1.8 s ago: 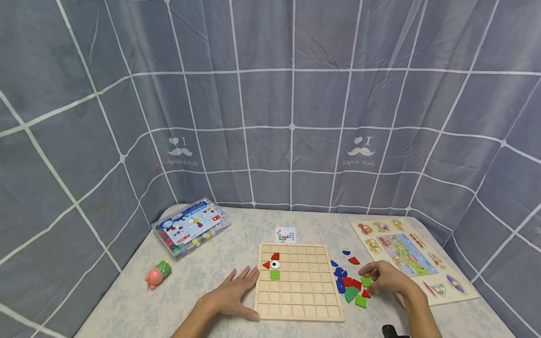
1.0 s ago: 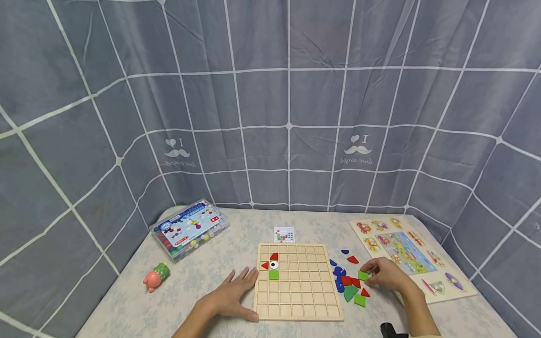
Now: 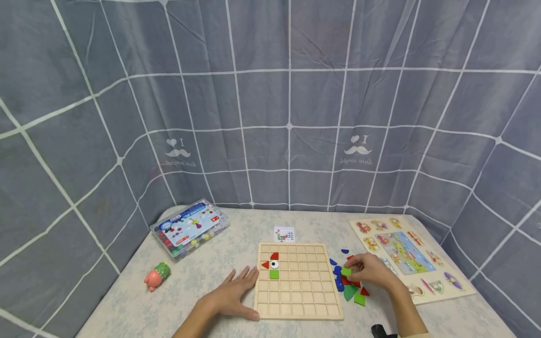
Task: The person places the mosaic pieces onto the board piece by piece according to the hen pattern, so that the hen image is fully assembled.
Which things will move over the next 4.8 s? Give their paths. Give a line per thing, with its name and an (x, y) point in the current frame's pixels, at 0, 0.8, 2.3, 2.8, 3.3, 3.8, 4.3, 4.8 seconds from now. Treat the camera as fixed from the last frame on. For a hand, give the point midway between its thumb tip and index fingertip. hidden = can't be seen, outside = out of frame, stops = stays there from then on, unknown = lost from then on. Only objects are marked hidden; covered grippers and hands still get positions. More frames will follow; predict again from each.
light green square tile: (347, 271) (317, 277) (275, 284) stops
right hand: (344, 276) (314, 280) (272, 289) (272, 290) (271, 289) (274, 289) (287, 286) (308, 284)

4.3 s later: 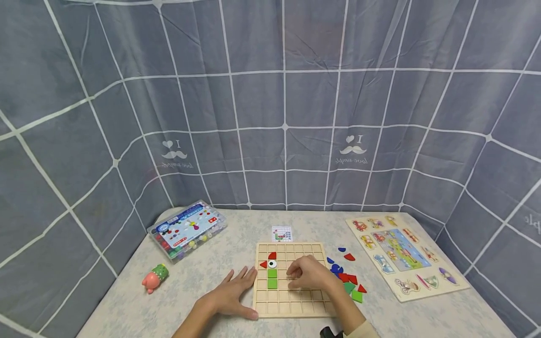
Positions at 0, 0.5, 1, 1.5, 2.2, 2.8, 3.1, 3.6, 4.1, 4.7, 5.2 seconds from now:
right hand: (285, 284) (306, 282) (338, 285) (346, 289) (347, 283) (343, 284) (343, 281) (350, 284) stops

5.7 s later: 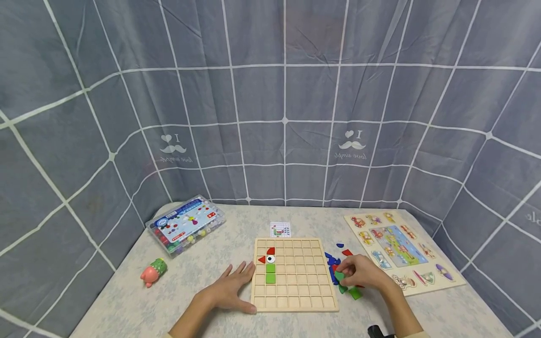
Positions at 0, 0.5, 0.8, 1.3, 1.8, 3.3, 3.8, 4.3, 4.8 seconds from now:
dark green quarter-circle tile: (339, 276) (320, 281) (304, 283) (281, 287) (270, 289) stops
right hand: (336, 280) (317, 285) (302, 288) (278, 292) (267, 295) (271, 294) (272, 294) (274, 294) (289, 288)

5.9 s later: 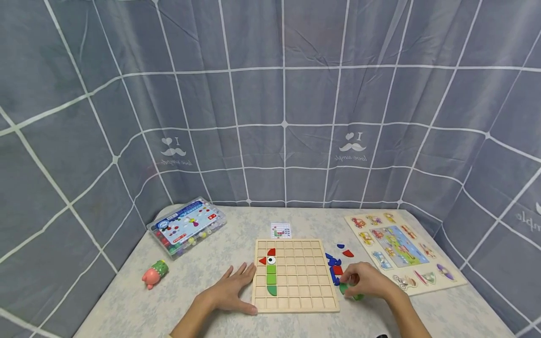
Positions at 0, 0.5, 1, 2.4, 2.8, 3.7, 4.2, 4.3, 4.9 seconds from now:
light green square tile: (358, 296) (358, 296) (355, 295) (330, 286) (309, 288) (284, 290) stops
right hand: (341, 292) (353, 299) (353, 300) (326, 288) (304, 292) (279, 294) stops

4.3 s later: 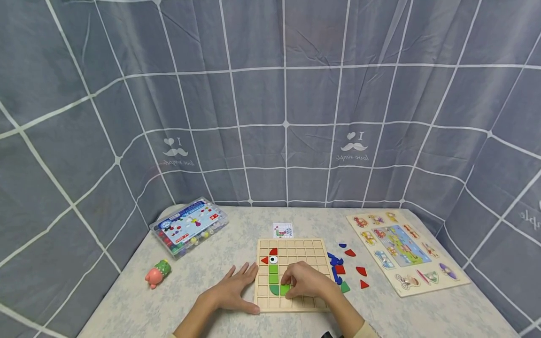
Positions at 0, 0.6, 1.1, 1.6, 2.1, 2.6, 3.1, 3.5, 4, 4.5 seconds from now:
right hand: (280, 295) (280, 295) (281, 295) (281, 295) (287, 293) (316, 288) (345, 285) (357, 286) (360, 287) (353, 287)

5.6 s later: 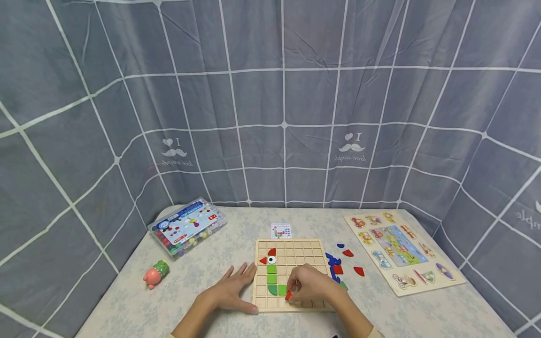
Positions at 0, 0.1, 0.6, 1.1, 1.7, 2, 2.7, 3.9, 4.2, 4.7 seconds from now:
right hand: (287, 300) (282, 303) (280, 307) (281, 307) (296, 298) (307, 293) (338, 293) (346, 290) stops

